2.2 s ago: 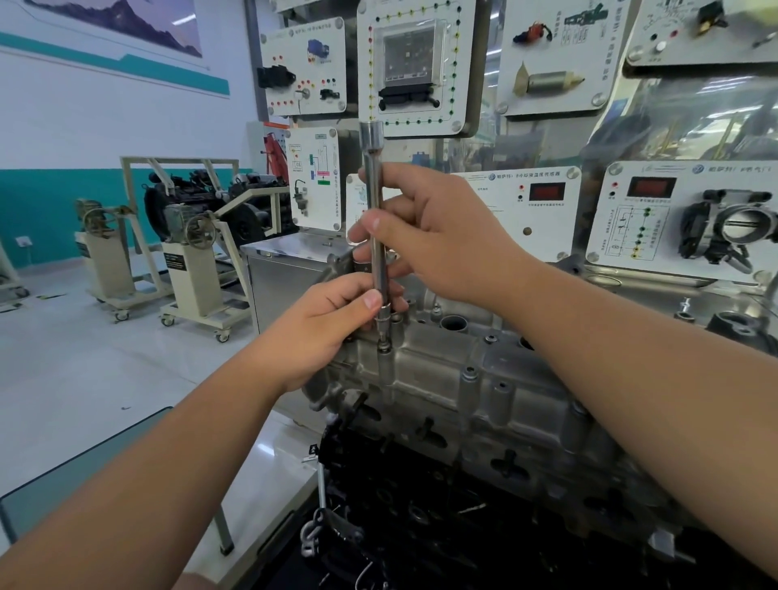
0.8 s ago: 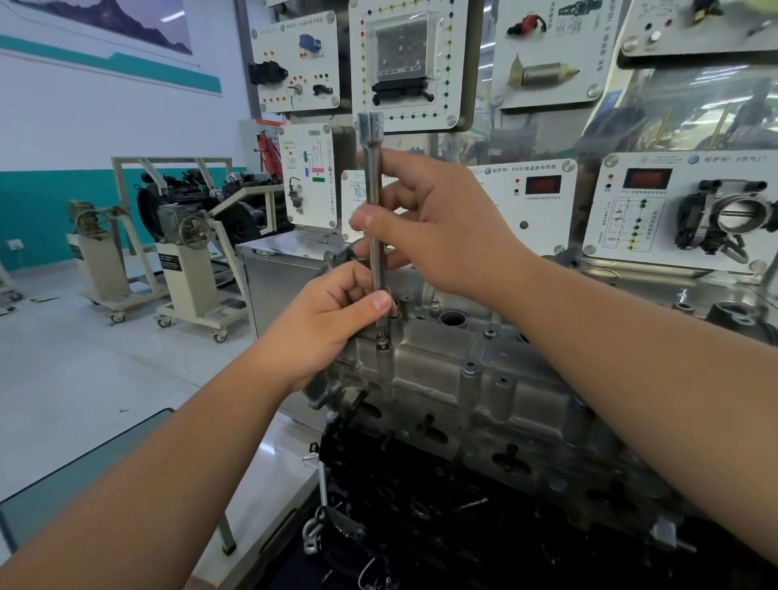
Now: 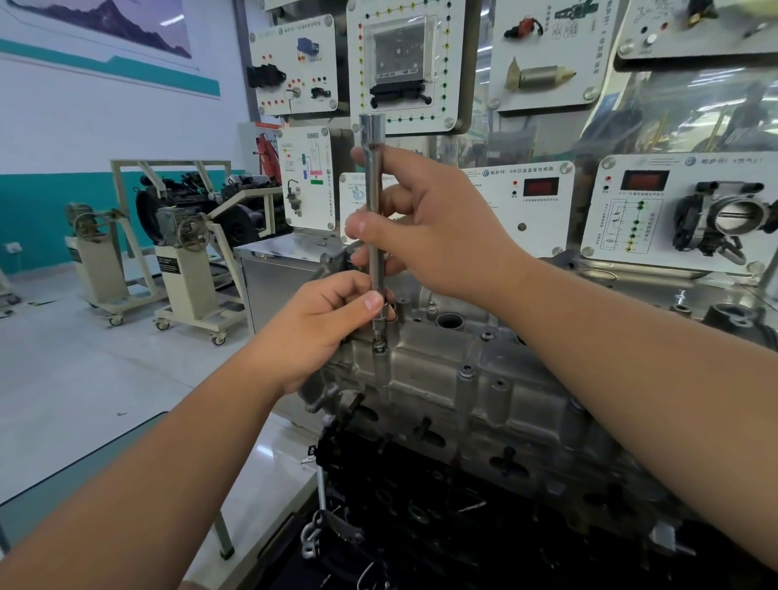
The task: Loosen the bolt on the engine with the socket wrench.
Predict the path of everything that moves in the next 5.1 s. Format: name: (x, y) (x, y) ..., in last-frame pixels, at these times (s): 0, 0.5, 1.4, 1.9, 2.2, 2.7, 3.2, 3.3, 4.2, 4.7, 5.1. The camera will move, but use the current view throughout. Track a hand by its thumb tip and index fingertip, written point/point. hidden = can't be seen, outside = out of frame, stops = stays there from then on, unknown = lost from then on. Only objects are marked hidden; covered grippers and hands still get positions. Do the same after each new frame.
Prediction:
right hand: (350, 215)/(344, 158) (351, 206)/(340, 158) (350, 203)/(338, 159) (349, 211)/(341, 166) (356, 212)/(338, 145) (352, 214)/(339, 160) (354, 212)/(345, 140) (355, 211)/(338, 146) (350, 213)/(338, 154) stops

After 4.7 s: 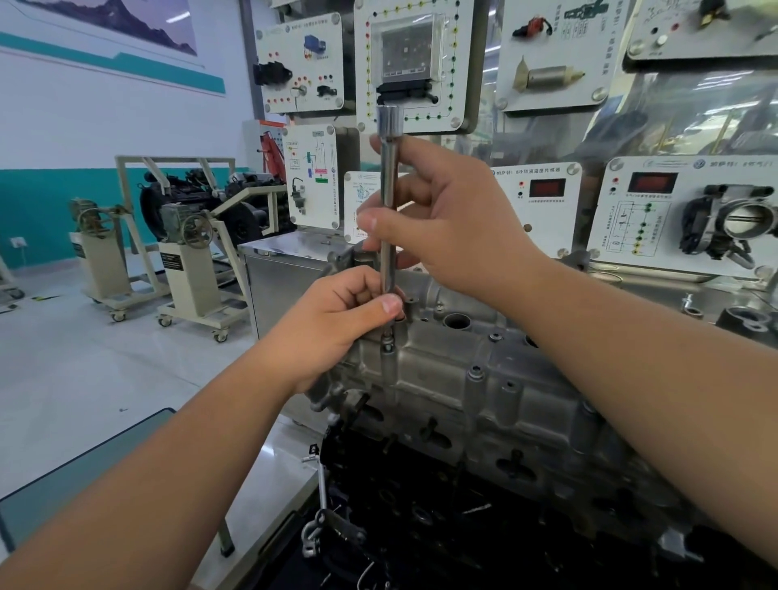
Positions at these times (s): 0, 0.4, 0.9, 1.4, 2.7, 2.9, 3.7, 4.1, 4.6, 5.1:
right hand: (361, 212)/(360, 149) (360, 206)/(357, 149) (367, 197)/(367, 150) (369, 194)/(360, 153) (373, 193)/(364, 166) (358, 200)/(359, 170) (364, 204)/(352, 148) (371, 199)/(361, 147) (363, 203)/(363, 143) (371, 204)/(357, 146)

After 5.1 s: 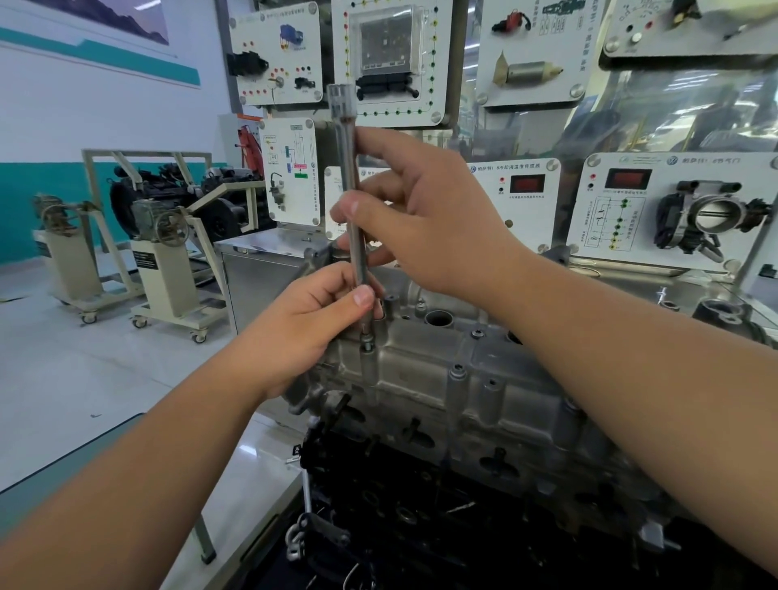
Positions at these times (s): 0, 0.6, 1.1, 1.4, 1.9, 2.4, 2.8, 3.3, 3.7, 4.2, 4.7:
right hand: (346, 197)/(331, 136) (340, 211)/(335, 148) (339, 194)/(341, 131) (347, 192)/(337, 139) (341, 189)/(334, 127) (340, 193)/(334, 150) (342, 185)/(335, 124) (345, 182)/(336, 141) (352, 182)/(338, 129) (339, 193)/(336, 143) (345, 186)/(337, 135)

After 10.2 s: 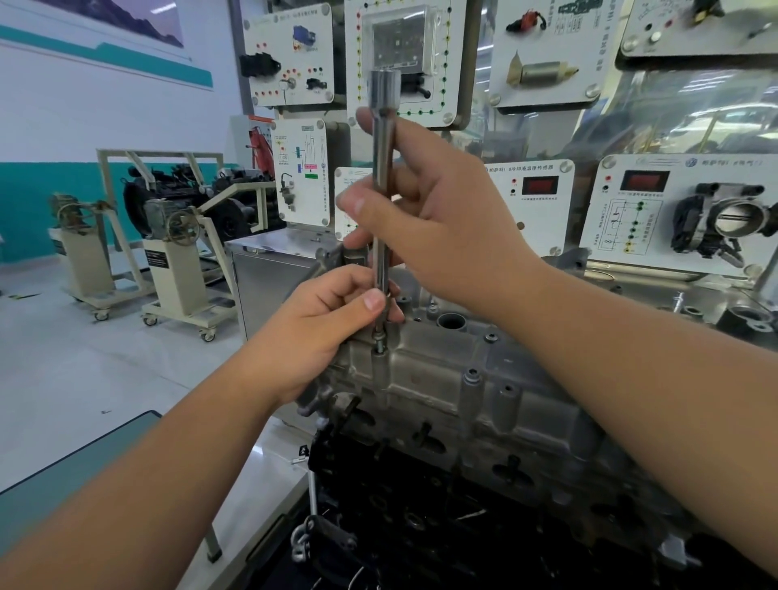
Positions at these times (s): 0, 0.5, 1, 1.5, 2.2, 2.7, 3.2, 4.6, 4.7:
right hand: (350, 190)/(350, 118) (355, 188)/(357, 135) (357, 179)/(358, 129) (361, 179)/(343, 125) (357, 183)/(354, 123) (352, 190)/(336, 147) (354, 191)/(361, 129) (363, 182)/(359, 127) (353, 191)/(343, 136)

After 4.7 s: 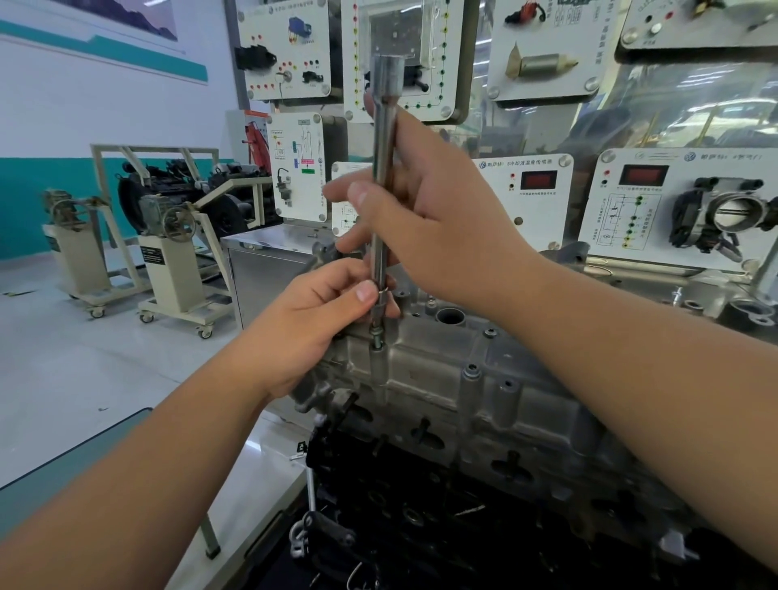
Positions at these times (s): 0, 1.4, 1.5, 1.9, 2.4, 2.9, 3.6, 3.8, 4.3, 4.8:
chrome socket extension bar with bit: (382, 196) (382, 197) (383, 197) (377, 197) (373, 198) (376, 198) (378, 197) (366, 198) (377, 197) (380, 197)
right hand: (351, 181)/(340, 124) (348, 178)/(348, 109) (356, 174)/(353, 114) (355, 179)/(339, 117) (353, 180)/(328, 125) (356, 179)/(337, 119) (351, 181)/(344, 138) (346, 191)/(343, 127) (356, 184)/(342, 139) (362, 171)/(348, 113)

